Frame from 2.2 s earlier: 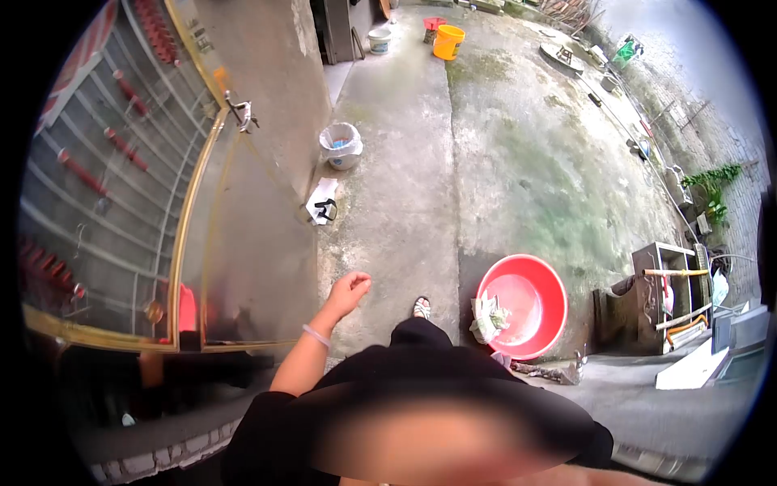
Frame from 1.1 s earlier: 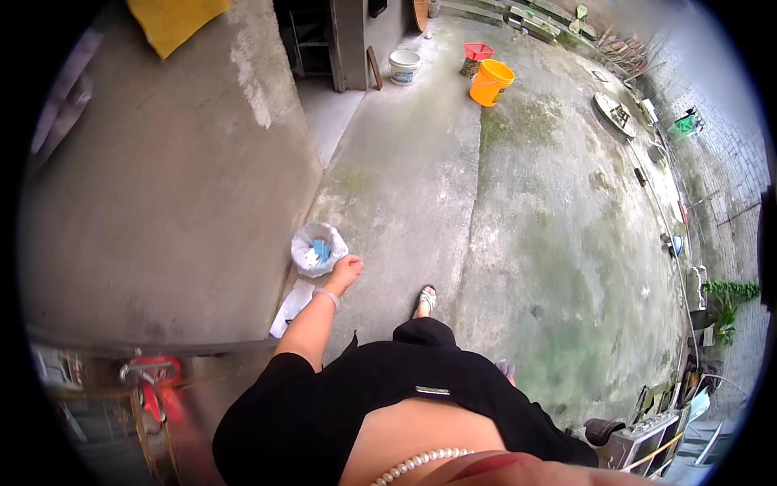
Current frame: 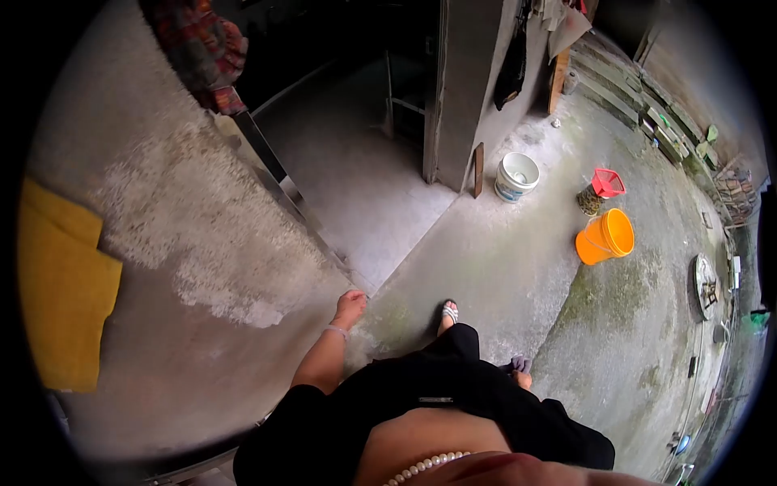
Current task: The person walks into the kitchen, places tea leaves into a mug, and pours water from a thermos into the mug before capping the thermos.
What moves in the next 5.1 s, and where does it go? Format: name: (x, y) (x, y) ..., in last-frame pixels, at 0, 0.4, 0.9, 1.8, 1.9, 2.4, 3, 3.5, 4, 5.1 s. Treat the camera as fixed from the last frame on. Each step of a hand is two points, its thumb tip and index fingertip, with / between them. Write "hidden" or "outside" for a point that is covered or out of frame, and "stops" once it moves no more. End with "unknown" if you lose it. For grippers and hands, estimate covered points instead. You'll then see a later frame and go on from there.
gray-purple cloth: (517, 366) (512, 255) (427, 147) (404, 40) (410, 33) hidden hidden hidden hidden hidden
left hand: (364, 295)/(365, 294) (363, 289)/(362, 294) (347, 225)/(344, 227) (330, 165)/(328, 168) (324, 165)/(322, 166) (281, 86)/(280, 86) (274, 82)/(277, 83) (255, 98)/(255, 98) (248, 59)/(246, 62) (220, 49)/(213, 50)
right hand: (513, 371)/(518, 368) (511, 252)/(516, 250) (424, 135)/(427, 136) (404, 39)/(403, 37) (410, 36)/(413, 32) (404, 48)/(408, 46) (313, 52)/(313, 54) (311, 48)/(311, 49) (301, 51)/(302, 51) (225, 51)/(225, 52)

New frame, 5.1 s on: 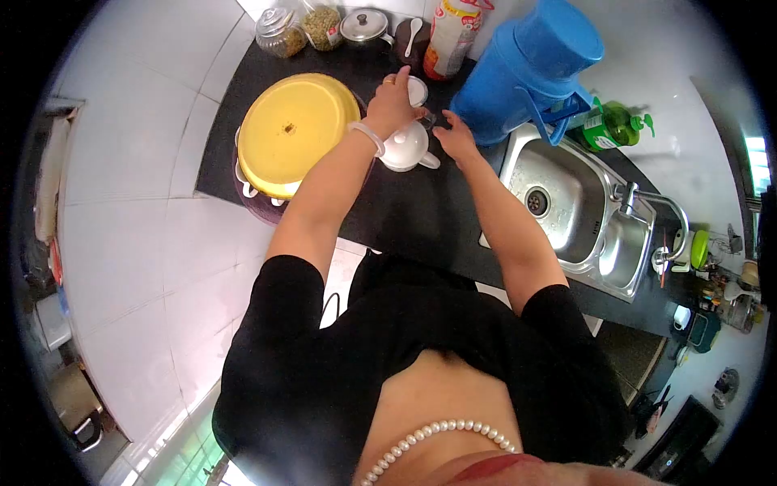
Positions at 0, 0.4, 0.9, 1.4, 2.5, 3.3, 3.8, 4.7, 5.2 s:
clear glass mug: (414, 103) (444, 120) (474, 174) (476, 188) (478, 190) (477, 186) (483, 186) (485, 188) (476, 167)
silver glass-mug lid: (413, 91) (445, 107) (477, 164) (385, 205) (376, 225) (415, 205) (474, 179) (486, 180) (484, 156)
left hand: (423, 112)/(405, 69) (448, 126)/(448, 85) (476, 185)/(486, 145) (403, 218)/(379, 192) (390, 239)/(371, 211) (433, 226)/(410, 182) (481, 207)/(504, 165) (498, 198)/(508, 161) (423, 163)/(410, 113)
right hand: (435, 127)/(445, 113) (438, 135)/(441, 138) (466, 190)/(461, 197) (476, 214)/(476, 223) (479, 215)/(479, 225) (475, 207)/(473, 216) (472, 208)/(471, 214) (475, 206)/(472, 211) (477, 182)/(474, 187)

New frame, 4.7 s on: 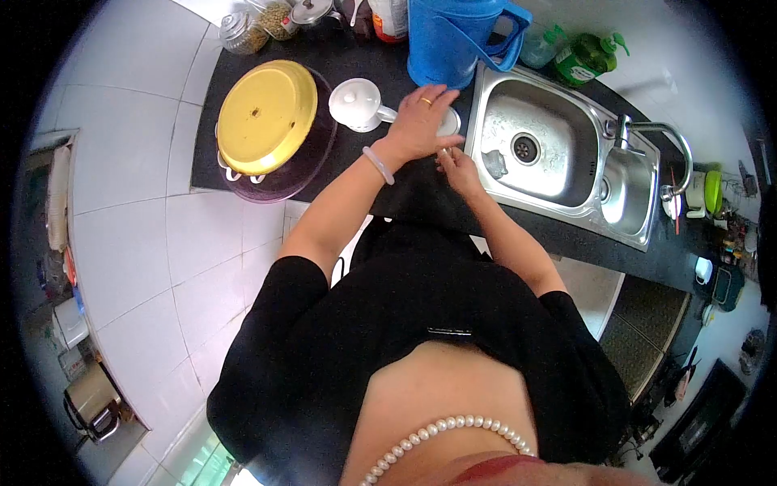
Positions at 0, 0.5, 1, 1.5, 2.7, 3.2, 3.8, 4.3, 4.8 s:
clear glass mug: (446, 130) (434, 111) stops
silver glass-mug lid: (444, 122) (438, 100) stops
white ceramic mug: (357, 111) (357, 111) (357, 111) (359, 106) (536, 174) (421, 161) (413, 161) (419, 166) (419, 166)
white ceramic lid: (354, 101) (361, 97) (328, 101) (356, 183) (325, 162) (313, 156) (303, 159) stops
left hand: (453, 133)/(452, 93) (376, 116)/(353, 73) (350, 118)/(312, 80) (366, 200)/(346, 161) (343, 173)/(312, 148) (325, 156)/(296, 151) (318, 184)/(292, 169) (292, 157)/(272, 143) (291, 145)/(281, 136)
right hand: (440, 151)/(442, 159) (440, 127)/(441, 134) (445, 160)/(449, 156) (379, 124)/(390, 108) (558, 202)/(551, 204) (440, 186)/(439, 191) (432, 185)/(434, 187) (473, 172)/(472, 170) (457, 153)/(450, 153)

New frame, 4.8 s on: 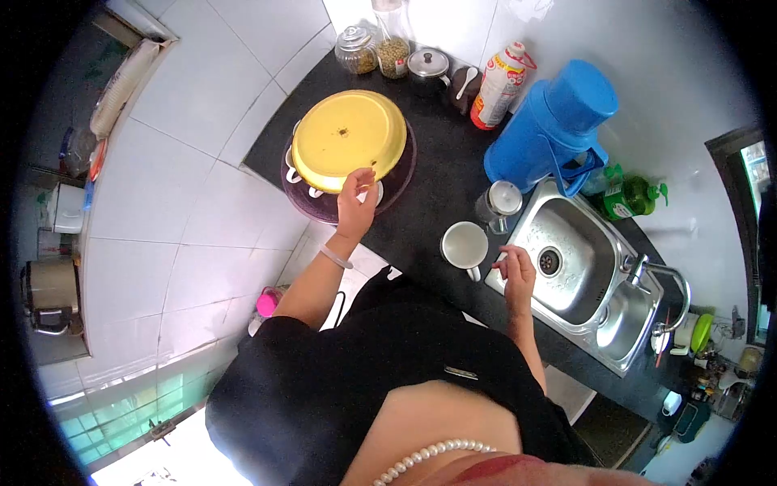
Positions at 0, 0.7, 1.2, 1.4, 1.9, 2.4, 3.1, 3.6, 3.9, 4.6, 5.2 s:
steel lid with black knob: (427, 62) (427, 62) (435, 50) (391, 43) (249, 137) (252, 131) (252, 136) (264, 122) (294, 125) (321, 127) (410, 62)
pinch of dark tea leaves: hidden hidden hidden hidden hidden hidden (443, 70) (481, 107) (496, 233) (463, 244) (463, 244)
left hand: (376, 184)/(370, 171) (422, 54)/(419, 50) (428, 44)/(425, 43) (376, 41)/(383, 44) (237, 136)/(244, 131) (241, 136)/(243, 131) (238, 137)/(246, 131) (261, 127)/(264, 122) (290, 138)/(295, 126) (318, 142)/(322, 127) (406, 61)/(399, 57)
right hand: (510, 253)/(503, 250) (417, 234)/(419, 228) (405, 175)/(410, 173) (426, 119)/(430, 119) (428, 73)/(431, 73) (436, 75)/(438, 71) (437, 59)/(440, 57) (477, 101)/(476, 95) (493, 224)/(495, 219) (490, 245)/(491, 238) (484, 244)/(486, 237)

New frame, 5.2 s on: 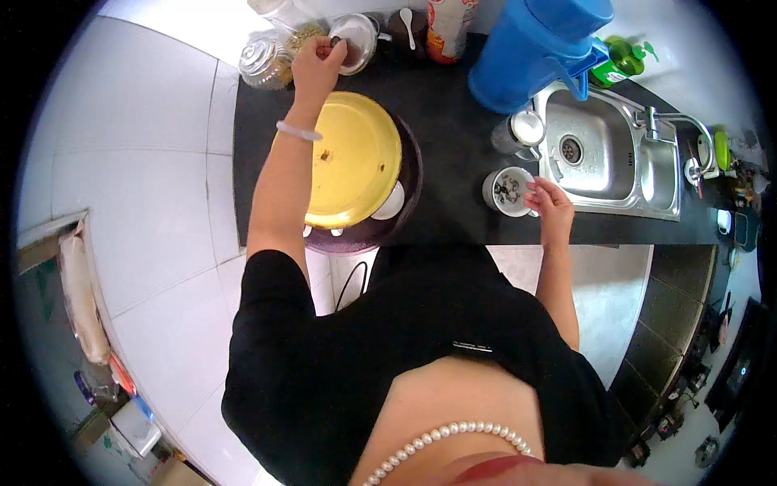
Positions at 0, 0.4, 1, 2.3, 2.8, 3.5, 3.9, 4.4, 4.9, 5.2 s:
steel lid with black knob: (351, 44) (357, 27) (358, 26) (355, 28) (355, 28) (355, 28) (355, 28) hidden hidden hidden
large blue thermos: (526, 55) (526, 55) (526, 55) (526, 55) (536, 52) (571, 68) (620, 132) (617, 156) (611, 168) (607, 177)
blue thermos cap: (573, 12) (573, 12) (573, 12) (573, 12) (573, 12) (540, 20) (626, 90) (487, 87) (458, 135) (449, 148)
white thermos stopper: hidden hidden hidden hidden hidden hidden hidden (599, 126) (581, 154) (589, 180)
left hand: (345, 44)/(331, 45) (353, 24)/(340, 24) (356, 25)/(344, 26) (302, 41)/(298, 45) (314, 124)/(312, 122) (431, 201)/(422, 194) (643, 131)/(632, 46) (523, 97)/(485, 55) (499, 136)/(476, 110) (597, 199)/(596, 161)
right hand: (538, 188)/(534, 179) (532, 195)/(530, 189) (517, 198)/(514, 194) (547, 182)/(554, 177) (613, 50)/(600, 51) (618, 49)/(611, 62) (662, 110)/(655, 120) (658, 146)/(653, 151) (645, 151)/(648, 162) (633, 162)/(636, 168)

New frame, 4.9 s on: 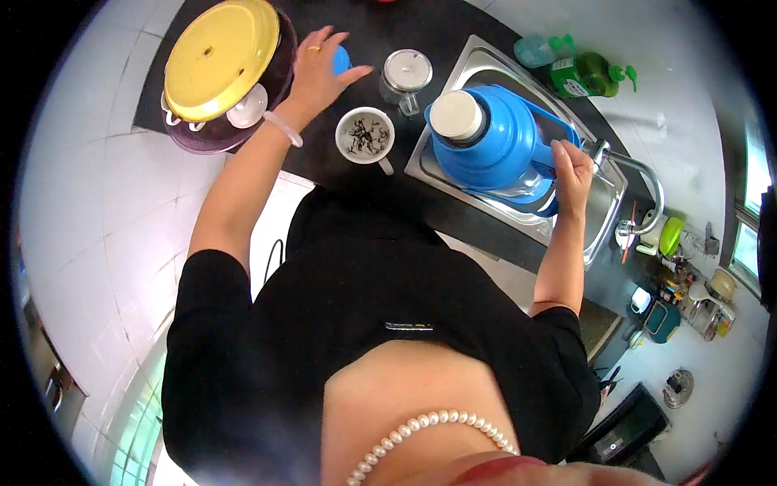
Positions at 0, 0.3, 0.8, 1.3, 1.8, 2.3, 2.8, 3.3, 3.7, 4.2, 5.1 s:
large blue thermos: (492, 146) (478, 154) (452, 160) (435, 160) (436, 166) (430, 170) (432, 171) (433, 170) (431, 171) (433, 172) (442, 163)
blue thermos cap: (336, 61) (322, 72) stops
white thermos stopper: (455, 114) (426, 130) (396, 137) (316, 108) (305, 145) (299, 148) (296, 154) (298, 157) (298, 157) (301, 155) (345, 123)
left hand: (363, 65)/(344, 31) (434, 161)/(445, 107) (416, 156)/(397, 113) (317, 105)/(304, 90) (297, 142)/(293, 129) (294, 146)/(288, 132) (291, 152)/(286, 138) (294, 155)/(289, 141) (294, 155)/(289, 142) (298, 153)/(294, 141) (344, 130)/(335, 102)
right hand: (552, 145)/(554, 163) (524, 148)/(530, 161) (485, 172)/(507, 163) (465, 161)/(488, 149) (453, 157)/(479, 137) (444, 160)/(473, 136) (444, 160)/(474, 134) (444, 159)/(474, 135) (441, 157)/(475, 134) (443, 158)/(479, 138) (463, 155)/(490, 137)

